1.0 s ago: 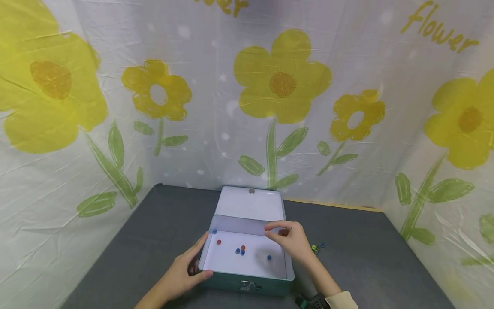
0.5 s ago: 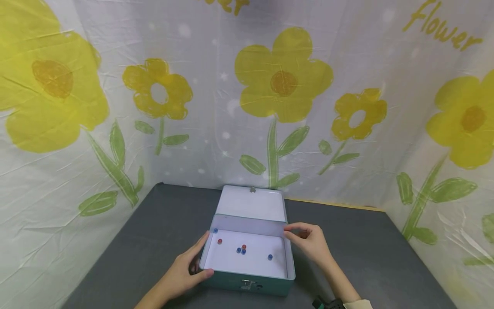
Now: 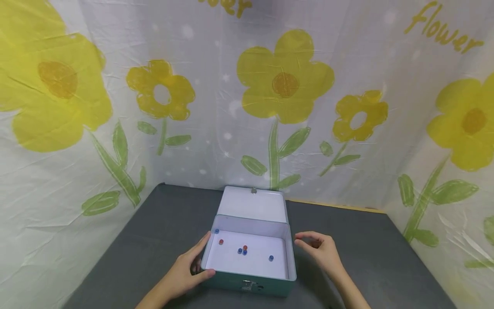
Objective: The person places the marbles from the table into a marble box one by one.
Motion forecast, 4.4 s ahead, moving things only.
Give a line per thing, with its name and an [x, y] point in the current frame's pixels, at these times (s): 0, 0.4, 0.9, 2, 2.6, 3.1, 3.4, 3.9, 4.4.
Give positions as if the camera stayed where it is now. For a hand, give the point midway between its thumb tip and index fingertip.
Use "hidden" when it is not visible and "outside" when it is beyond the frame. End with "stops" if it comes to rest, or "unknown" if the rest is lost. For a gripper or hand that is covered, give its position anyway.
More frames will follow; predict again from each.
green glass marble: hidden hidden hidden [318, 252] [318, 251] [319, 248] [322, 243] [324, 235] [319, 231]
right hand: [290, 238] [298, 238] [309, 242] [311, 252] [312, 251] [314, 247] [316, 241] [319, 234] [315, 230]

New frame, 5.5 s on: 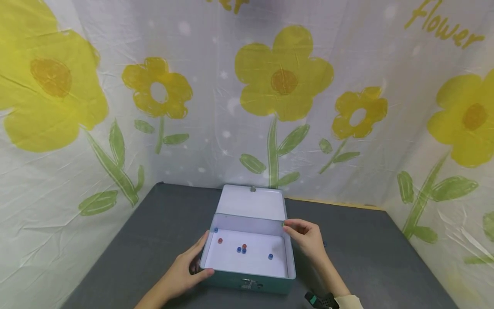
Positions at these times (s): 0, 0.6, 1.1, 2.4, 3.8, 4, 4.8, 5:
green glass marble: [283, 224] [267, 221] [255, 219] [250, 238] [249, 246] stops
right hand: [280, 225] [263, 222] [251, 220] [246, 238] [264, 232] [272, 233] [305, 239] [314, 240]

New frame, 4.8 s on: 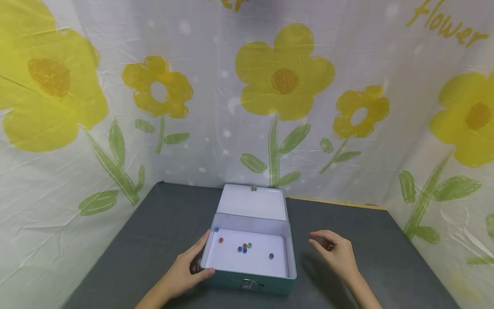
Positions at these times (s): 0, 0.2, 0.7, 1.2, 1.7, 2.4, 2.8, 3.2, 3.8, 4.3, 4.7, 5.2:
gray glass marble: [326, 253] [326, 253] [326, 253] [326, 253] [326, 252] [326, 249] [327, 244] [327, 237] [315, 234] [295, 230] [278, 225] [265, 222]
right hand: [306, 239] [315, 240] [325, 243] [322, 250] [320, 251] [322, 247] [322, 243] [323, 236] [310, 233] [290, 229] [276, 225] [263, 222]

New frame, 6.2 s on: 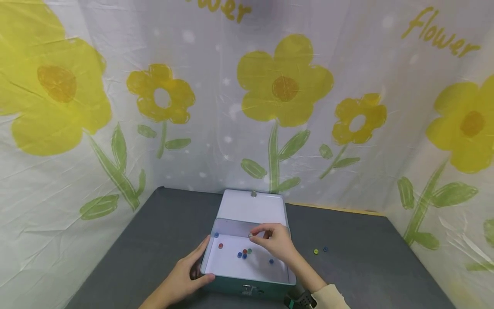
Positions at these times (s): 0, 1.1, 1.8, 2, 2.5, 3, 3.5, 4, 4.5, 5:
gray glass marble: [250, 235] [266, 244] stops
right hand: [246, 236] [247, 240] [261, 238] [266, 238] [280, 239] [295, 241] [303, 243] [310, 246] [311, 250] [311, 250]

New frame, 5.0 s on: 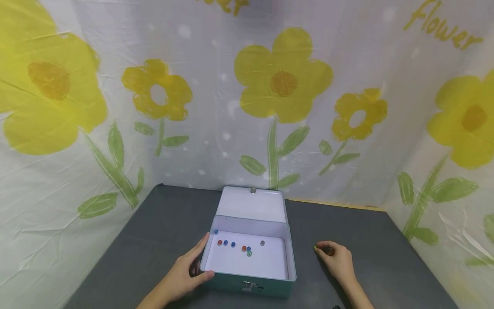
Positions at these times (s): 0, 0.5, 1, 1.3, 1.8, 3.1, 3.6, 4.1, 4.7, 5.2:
yellow-green marble: [316, 248] [316, 247] [316, 244] [318, 241] [320, 234] [290, 225] [283, 221] [268, 219] [252, 225] [242, 234]
right hand: [311, 246] [311, 246] [312, 244] [314, 240] [317, 233] [289, 226] [280, 223] [268, 223] [251, 228] [244, 235]

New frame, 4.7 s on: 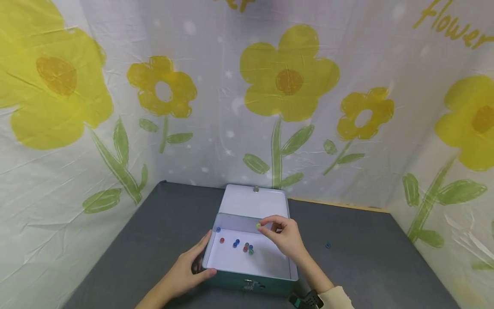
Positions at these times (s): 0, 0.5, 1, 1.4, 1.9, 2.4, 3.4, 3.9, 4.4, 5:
yellow-green marble: [259, 225] [248, 235] [248, 246] [233, 261] stops
right hand: [254, 226] [247, 233] [245, 242] [246, 241] [248, 236] [261, 233] [310, 229] [321, 236] [324, 246] [324, 248]

